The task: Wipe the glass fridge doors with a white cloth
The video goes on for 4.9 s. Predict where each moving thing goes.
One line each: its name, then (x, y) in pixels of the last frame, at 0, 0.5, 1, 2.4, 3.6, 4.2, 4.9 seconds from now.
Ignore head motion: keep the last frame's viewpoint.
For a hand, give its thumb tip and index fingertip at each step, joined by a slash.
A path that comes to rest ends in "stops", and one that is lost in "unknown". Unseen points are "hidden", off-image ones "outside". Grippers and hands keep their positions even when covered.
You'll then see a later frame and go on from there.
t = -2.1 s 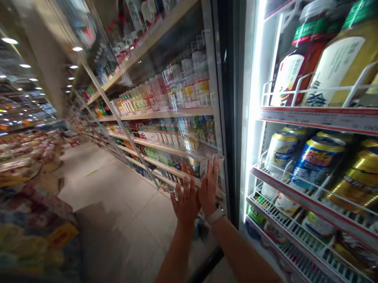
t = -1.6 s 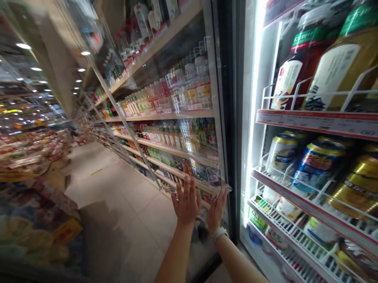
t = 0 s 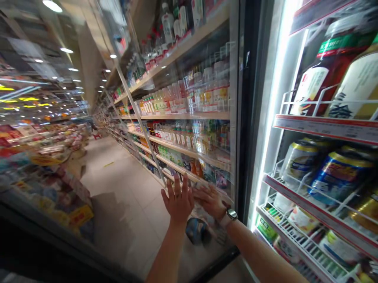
white cloth: (202, 193) (203, 200) (210, 156) (223, 190) (229, 174) (197, 166) (173, 158)
left hand: (189, 188)/(185, 177) (191, 188)/(184, 176) (191, 189)/(185, 177) (191, 189)/(185, 178) (191, 189)/(185, 178) (187, 201)/(179, 187) (132, 202)/(108, 194)
right hand: (199, 200)/(189, 199) (200, 206)/(190, 205) (208, 171)/(199, 163) (218, 197)/(222, 185) (226, 182)/(229, 170) (190, 182)/(184, 170) (173, 173)/(157, 165)

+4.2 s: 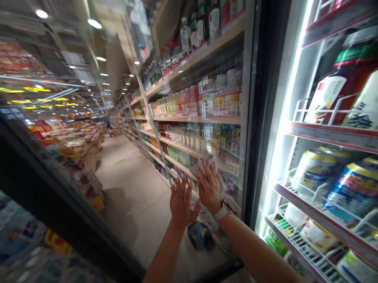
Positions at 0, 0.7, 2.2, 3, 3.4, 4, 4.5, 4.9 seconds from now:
white cloth: (206, 167) (185, 157) (117, 156) (122, 169) (145, 219) (139, 197) (141, 163) (148, 228)
left hand: (194, 200)/(189, 186) (144, 195)/(126, 185) (112, 204)/(90, 188) (121, 209)/(105, 190) (116, 202)/(106, 189) (119, 201)/(112, 185) (116, 201)/(107, 187) (117, 202)/(107, 188)
right hand: (198, 182)/(193, 170) (184, 172)/(170, 163) (122, 175)/(98, 170) (124, 186)/(108, 185) (152, 222)/(136, 227) (148, 204)/(132, 206) (151, 174)/(130, 172) (154, 232)/(143, 235)

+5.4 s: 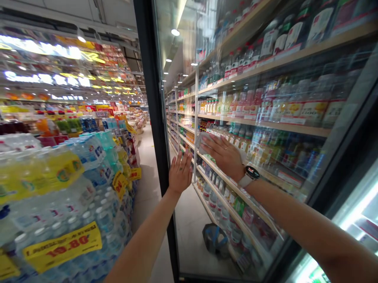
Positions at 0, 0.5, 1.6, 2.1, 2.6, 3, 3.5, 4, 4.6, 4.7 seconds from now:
white cloth: (209, 142) (203, 177) (207, 148) (207, 177) (206, 182) (211, 183) (218, 172) (231, 139) (223, 174) (225, 154)
left hand: (190, 168)/(191, 155) (190, 168)/(191, 155) (189, 169)/(191, 155) (189, 168)/(191, 155) (189, 169)/(191, 155) (209, 163)/(213, 148) (209, 160)/(211, 146) stops
right hand: (213, 154)/(200, 148) (207, 184)/(197, 182) (214, 157)/(201, 151) (212, 183)/(202, 180) (209, 189)/(199, 186) (212, 188)/(204, 187) (223, 179)/(214, 176) (236, 149)/(225, 144) (227, 180)/(219, 177) (230, 162)/(219, 158)

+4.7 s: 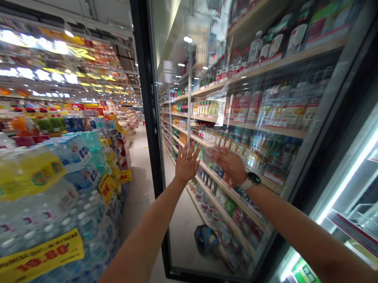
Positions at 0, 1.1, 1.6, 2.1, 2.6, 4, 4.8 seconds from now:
white cloth: (213, 155) (215, 171) (216, 160) (210, 186) (212, 148) (209, 178) (231, 181)
right hand: (217, 163)/(207, 159) (216, 175)/(204, 170) (219, 169)/(207, 163) (215, 191)/(203, 187) (218, 159)/(207, 149) (210, 188)/(207, 174) (232, 191)/(226, 176)

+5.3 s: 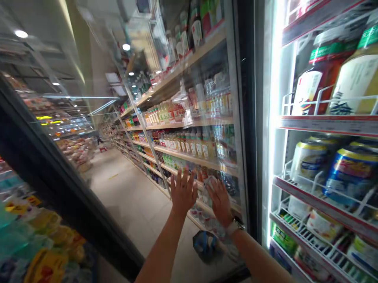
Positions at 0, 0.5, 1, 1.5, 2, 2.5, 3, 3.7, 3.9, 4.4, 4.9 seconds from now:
white cloth: (211, 186) (224, 146) (237, 186) (238, 182) (208, 171) (199, 184) (201, 196) (150, 226) (143, 218) (131, 180) (145, 181)
left hand: (192, 185)/(192, 173) (195, 183)/(195, 171) (196, 184)/(195, 172) (196, 185)/(196, 173) (200, 189)/(194, 172) (199, 190)/(194, 174) (193, 190)/(201, 186) (154, 219)/(143, 208) (169, 212)/(141, 211) (153, 189)/(138, 176) (162, 190)/(150, 176)
right hand: (218, 197)/(206, 186) (226, 161)/(223, 144) (238, 195)/(235, 182) (234, 190)/(234, 179) (210, 187)/(209, 172) (202, 198)/(205, 181) (207, 181)/(199, 171) (184, 182)/(169, 173) (167, 183)/(154, 171) (168, 187)/(158, 173) (172, 184)/(161, 171)

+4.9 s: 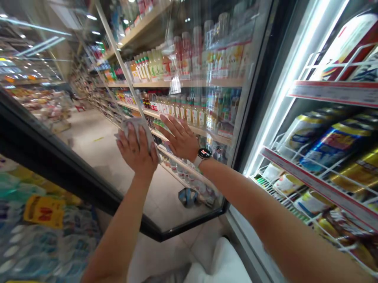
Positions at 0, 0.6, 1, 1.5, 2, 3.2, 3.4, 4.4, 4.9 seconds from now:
white cloth: (136, 135) (118, 124) (147, 184) (93, 146) (89, 165) (153, 148) (159, 166) (163, 96) (176, 150)
left hand: (156, 146)/(142, 131) (140, 136)/(118, 120) (156, 183)/(147, 179) (116, 153)/(88, 142) (103, 162)/(69, 159) (160, 158)/(160, 145) (158, 173)/(165, 163) (172, 120)/(171, 97) (175, 158)/(184, 147)
right hand: (166, 142)/(154, 126) (165, 146)/(157, 131) (166, 146)/(159, 131) (165, 147)/(158, 131) (164, 147)/(159, 131) (166, 147)/(159, 132) (183, 135)/(175, 119) (188, 129)/(187, 110) (189, 133)/(190, 114)

